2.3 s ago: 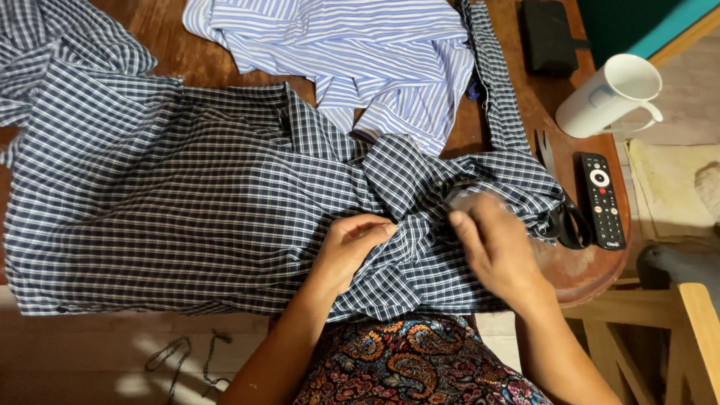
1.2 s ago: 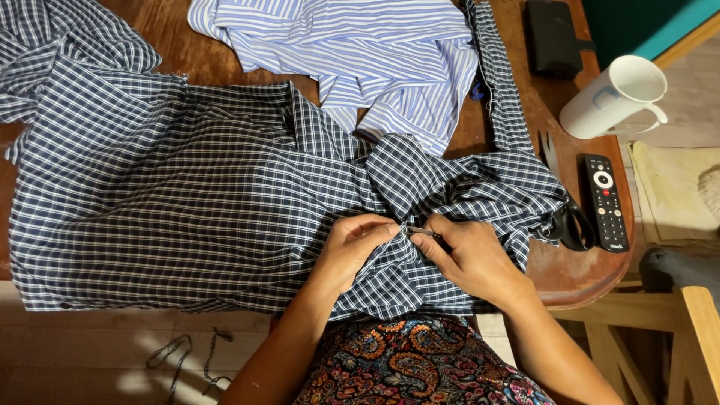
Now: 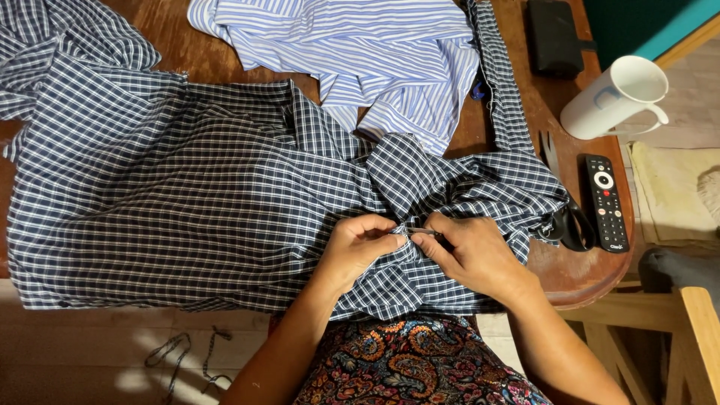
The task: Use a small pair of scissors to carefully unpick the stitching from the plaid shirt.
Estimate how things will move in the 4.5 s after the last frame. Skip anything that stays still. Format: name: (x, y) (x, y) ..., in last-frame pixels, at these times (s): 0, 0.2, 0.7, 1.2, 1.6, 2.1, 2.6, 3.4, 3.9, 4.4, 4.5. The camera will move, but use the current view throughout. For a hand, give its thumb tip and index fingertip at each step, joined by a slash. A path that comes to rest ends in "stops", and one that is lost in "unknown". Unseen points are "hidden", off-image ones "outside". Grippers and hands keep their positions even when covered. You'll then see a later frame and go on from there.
small thread snips: (425, 232) (422, 232) (437, 179) (423, 224) (426, 225) (427, 225) (429, 228) (425, 217) (428, 230) stops
right hand: (418, 236)/(432, 245) (415, 236)/(430, 243) (441, 187)/(435, 206) (399, 245)/(401, 229) (400, 232)/(403, 236) (401, 230)/(405, 237) (407, 235)/(410, 240) (436, 223)/(433, 230) (415, 233)/(423, 241) stops

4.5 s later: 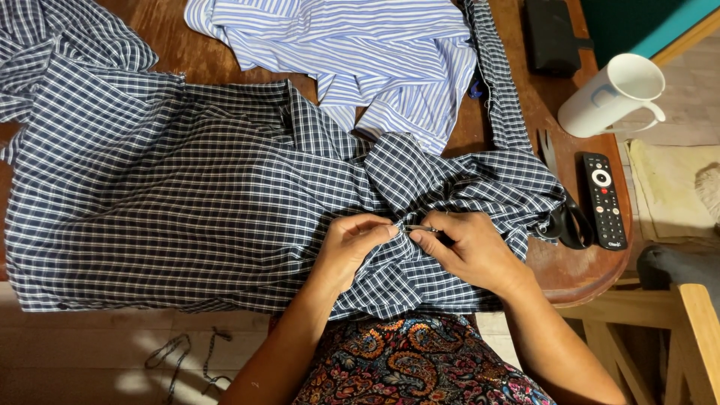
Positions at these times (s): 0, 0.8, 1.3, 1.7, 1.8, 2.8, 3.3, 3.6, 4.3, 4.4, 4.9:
small thread snips: (425, 228) (419, 224) (424, 226) (421, 227) (421, 227) (523, 322) (500, 285) (486, 263) (442, 194) (451, 189) (437, 241)
left hand: (398, 232)/(396, 221) (398, 231)/(399, 224) (393, 232)/(392, 224) (398, 233)/(395, 223) (397, 231)/(394, 223) (343, 168)/(350, 172) (311, 135)/(317, 137) (297, 134)/(304, 135) (300, 132)/(307, 132) (316, 144)/(320, 142) (389, 236)/(388, 217)
right hand: (411, 232)/(422, 242) (407, 226)/(411, 238) (403, 237)/(410, 223) (401, 233)/(403, 233) (402, 233)/(405, 233) (495, 321)/(507, 328) unknown

